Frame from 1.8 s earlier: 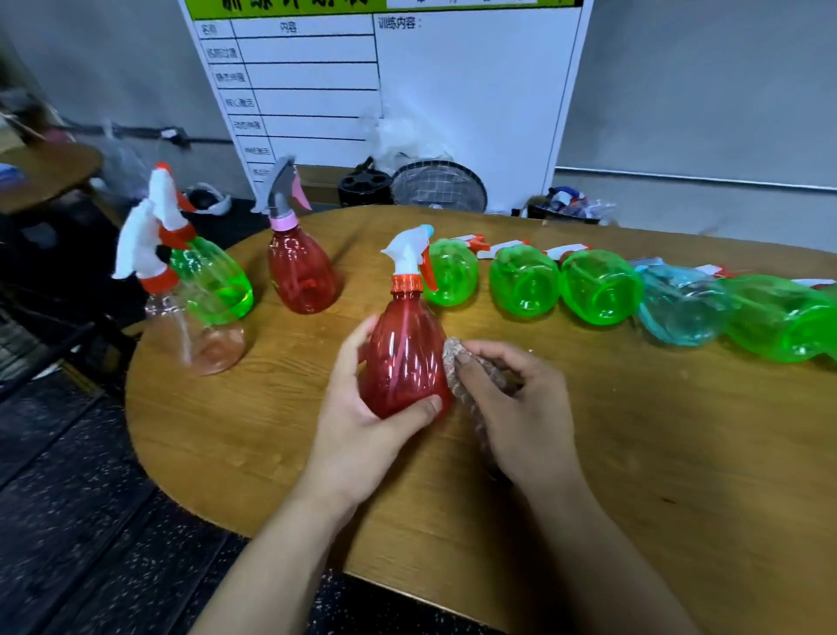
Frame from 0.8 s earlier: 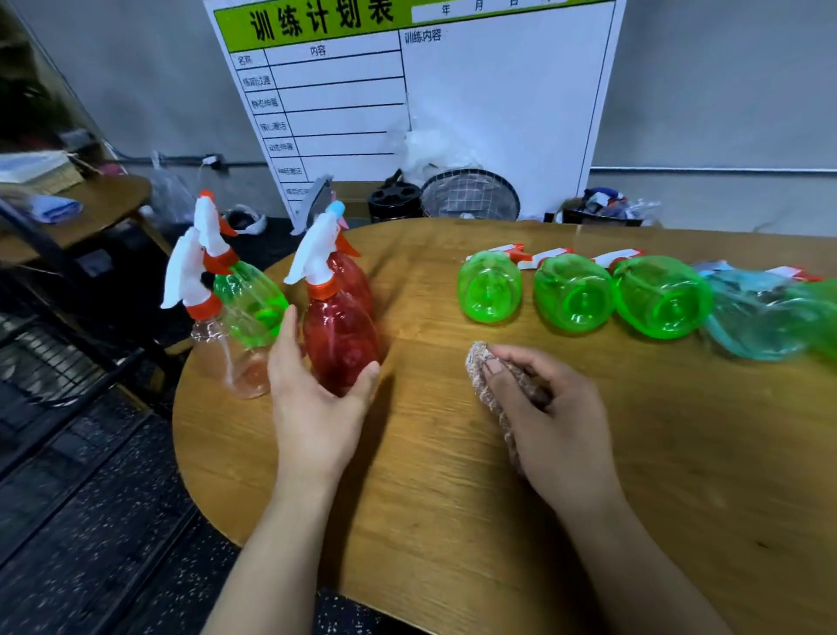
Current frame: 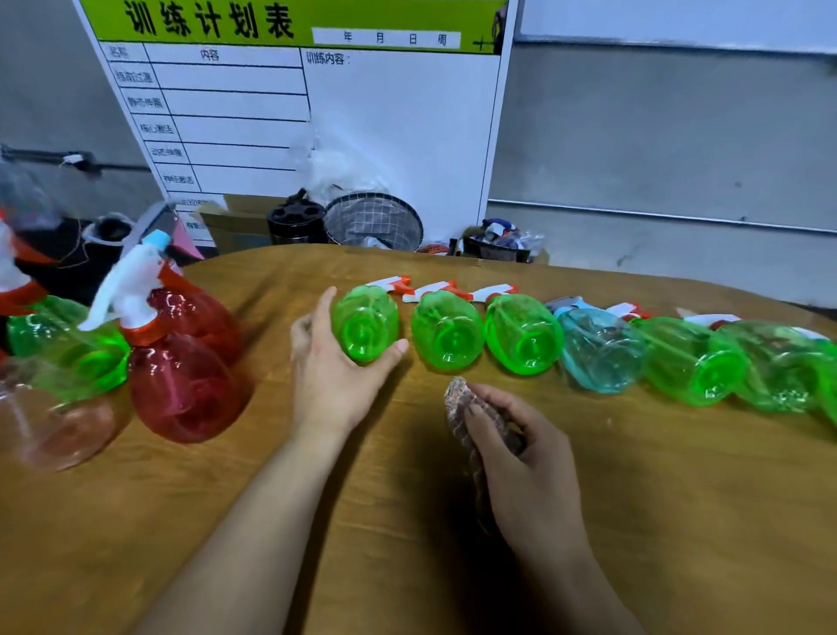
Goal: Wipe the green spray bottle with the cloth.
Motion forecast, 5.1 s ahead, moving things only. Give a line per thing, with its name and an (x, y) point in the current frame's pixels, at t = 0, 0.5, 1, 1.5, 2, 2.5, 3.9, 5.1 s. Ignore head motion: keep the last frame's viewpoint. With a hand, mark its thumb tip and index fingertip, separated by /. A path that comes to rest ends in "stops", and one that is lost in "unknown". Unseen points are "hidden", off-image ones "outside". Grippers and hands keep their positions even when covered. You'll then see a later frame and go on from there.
green spray bottle: (366, 322) (343, 363) outside hidden hidden hidden hidden hidden
brown patterned cloth: (468, 426) (480, 489) outside hidden hidden hidden hidden hidden
left hand: (404, 346)/(332, 288) (374, 397)/(308, 355) unknown
right hand: (473, 406)/(466, 389) (481, 477)/(471, 448) outside unknown

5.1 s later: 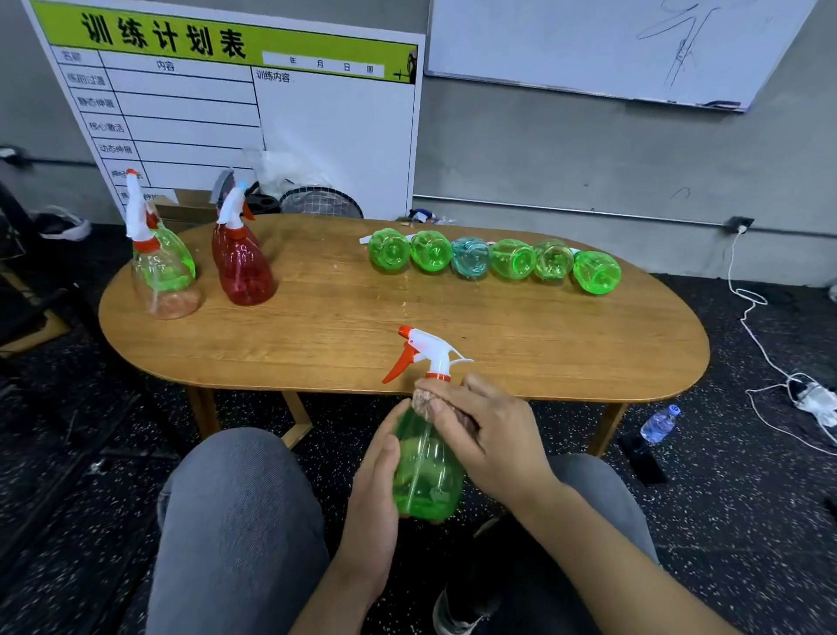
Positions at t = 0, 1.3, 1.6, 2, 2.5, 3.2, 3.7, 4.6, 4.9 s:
brown patterned cloth: (426, 405) (439, 403) (455, 408) (426, 398) (400, 497) (397, 520) (392, 485) (424, 403) (389, 526)
left hand: (396, 436)/(413, 402) (395, 427)/(415, 406) (432, 448)/(415, 400) (396, 432)/(405, 394) (389, 437)/(409, 399) (391, 432)/(412, 403) (382, 437)/(405, 405) (404, 445)/(412, 398) (385, 439)/(399, 396)
right hand: (437, 393)/(420, 375) (450, 396)/(435, 374) (460, 385)/(445, 362) (434, 391)/(421, 368) (415, 487)/(399, 467) (410, 511)/(394, 491) (406, 477)/(391, 459) (432, 391)/(416, 372) (405, 516)/(388, 498)

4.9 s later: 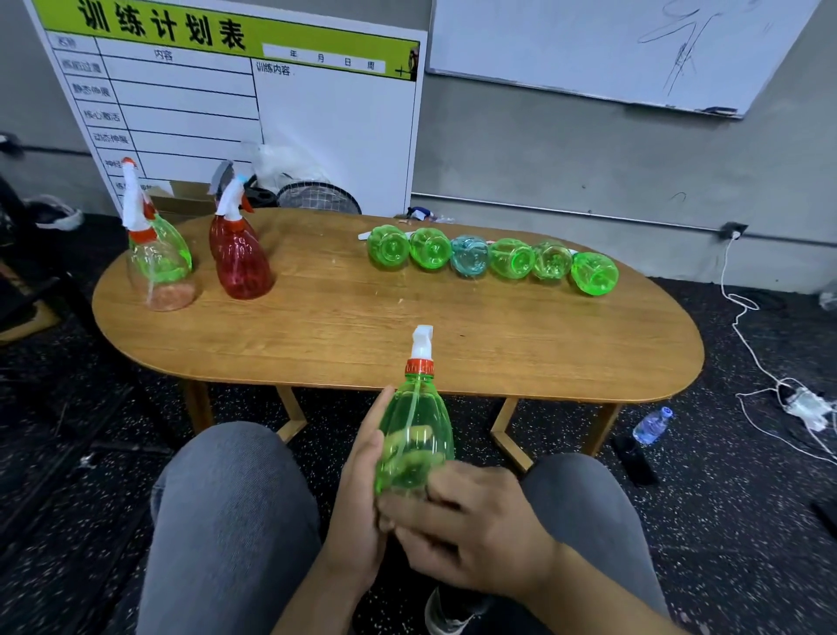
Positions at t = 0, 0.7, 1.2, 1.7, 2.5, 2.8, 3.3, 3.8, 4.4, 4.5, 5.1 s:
brown patterned cloth: (387, 520) (397, 477) (419, 395) (387, 512) (407, 432) (378, 504) (415, 424) (409, 437) (378, 505) (378, 514) (454, 374)
left hand: (383, 433)/(398, 391) (390, 433)/(404, 399) (389, 429)/(407, 395) (398, 419)/(395, 387) (385, 431)/(397, 392) (373, 429)/(392, 388) (393, 433)/(405, 398) (386, 422)/(400, 389) (380, 434)/(402, 398) (383, 432)/(404, 395) (434, 446)/(409, 389)
right hand: (403, 510)/(387, 492) (413, 463)/(397, 444) (425, 384)/(410, 367) (402, 501)/(387, 482) (415, 420)/(401, 400) (393, 494)/(378, 472) (422, 411)/(407, 392) (418, 421)/(401, 401) (390, 498)/(376, 475) (389, 507)/(379, 482) (460, 361)/(447, 342)

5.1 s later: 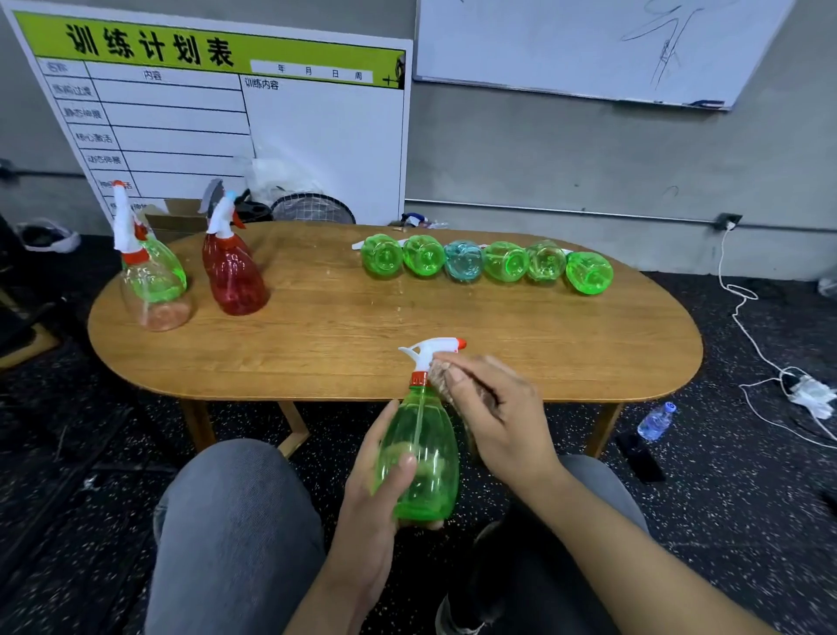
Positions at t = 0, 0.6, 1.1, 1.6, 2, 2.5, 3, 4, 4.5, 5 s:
green spray bottle: (420, 445) (418, 454) (410, 445) (414, 450) (424, 458) (412, 451) (427, 448) (420, 460) (417, 452) (417, 463)
brown patterned cloth: (449, 385) (413, 416) (398, 464) (390, 510) (424, 401) (385, 538) (473, 432) (429, 411) (388, 547) (421, 417)
left hand: (431, 459)/(405, 402) (387, 446)/(401, 404) (372, 445)/(394, 407) (375, 451)/(397, 412) (389, 443)/(408, 409) (378, 443)/(397, 408) (402, 453)/(405, 405) (386, 438)/(403, 402) (390, 441)/(404, 409) (384, 445)/(403, 407)
right hand: (454, 371)/(440, 352) (421, 402)/(403, 389) (409, 455)/(394, 433) (403, 499)/(386, 479) (429, 393)/(416, 370) (397, 531)/(382, 510) (475, 415)/(464, 403) (442, 405)/(427, 378) (405, 535)/(385, 517) (428, 406)/(411, 389)

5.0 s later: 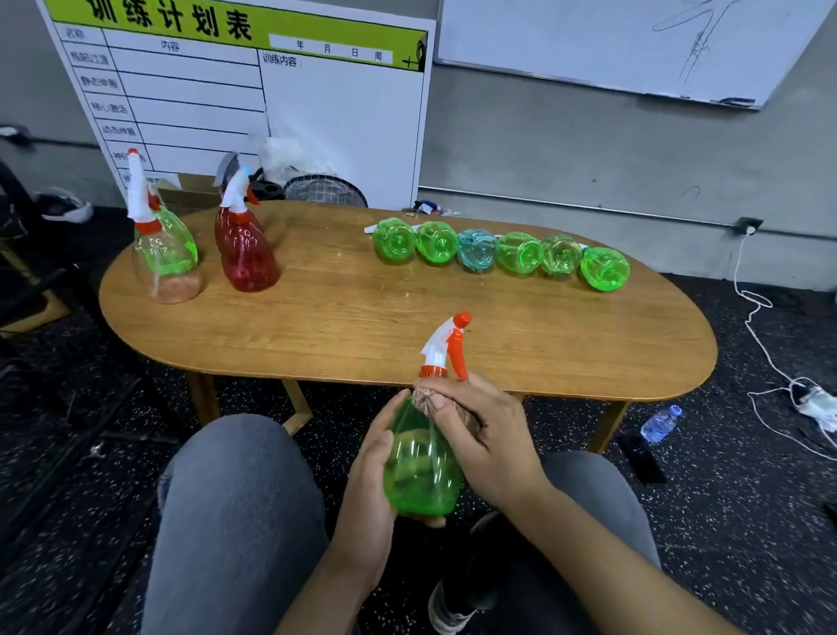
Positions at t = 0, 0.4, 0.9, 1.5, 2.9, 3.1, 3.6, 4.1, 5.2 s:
green spray bottle: (422, 448) (422, 434) (433, 437) (424, 445) (439, 442) (436, 442) (425, 440) (418, 438) (426, 442)
brown patterned cloth: (429, 402) (399, 481) (475, 405) (418, 428) (464, 380) (448, 383) (420, 440) (388, 500) (458, 423)
left hand: (391, 428)/(410, 392) (390, 427)/(415, 394) (443, 450)/(419, 389) (401, 427)/(412, 393) (427, 428)/(414, 390) (408, 427)/(420, 393) (398, 428)/(422, 394) (389, 435)/(411, 401) (421, 433)/(408, 392)
right hand: (437, 392)/(420, 374) (414, 473)/(398, 450) (482, 375)/(465, 352) (427, 417)/(413, 398) (473, 373)/(458, 347) (455, 373)/(441, 353) (434, 432)/(419, 408) (401, 497)/(385, 475) (437, 421)/(429, 397)

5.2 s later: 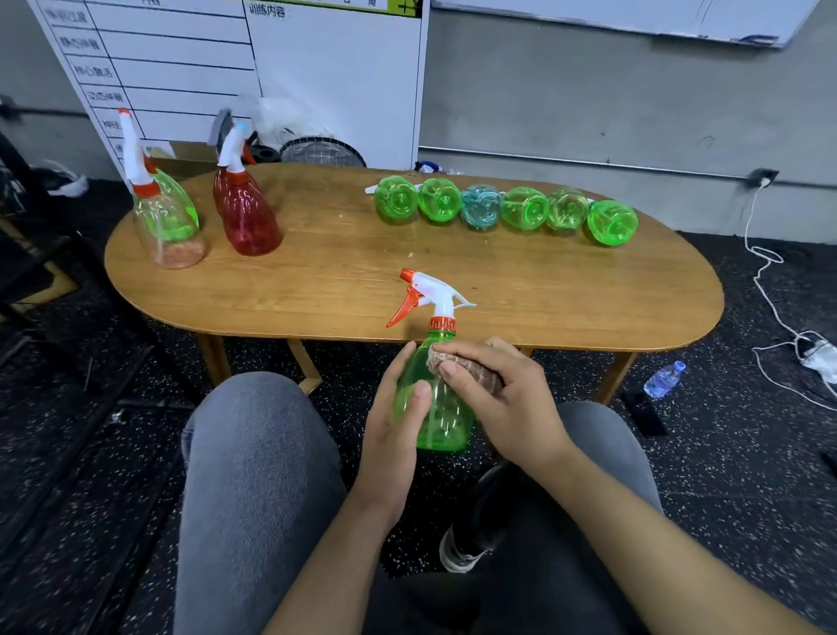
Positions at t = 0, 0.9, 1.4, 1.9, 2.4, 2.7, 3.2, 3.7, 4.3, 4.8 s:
green spray bottle: (435, 389) (441, 386) (445, 390) (446, 389) (445, 392) (445, 390) (443, 387) (444, 393) (453, 398) (444, 393)
brown patterned cloth: (466, 369) (477, 304) (461, 302) (462, 287) (472, 286) (483, 295) (490, 304) (482, 284) (483, 273) (506, 310)
left hand: (431, 380)/(416, 343) (439, 383)/(422, 342) (441, 389)/(427, 344) (445, 396)/(430, 345) (444, 397)/(429, 346) (441, 397)/(426, 345) (438, 391)/(425, 344) (437, 398)/(430, 349) (449, 403)/(438, 352) (437, 395)/(430, 347)
right hand: (445, 367)/(437, 346) (454, 302)/(450, 283) (439, 300)/(437, 281) (442, 285)/(445, 260) (453, 283)/(452, 261) (458, 292)/(459, 275) (466, 302)/(464, 287) (458, 288)/(452, 278) (457, 275)/(452, 269) (480, 310)/(481, 311)

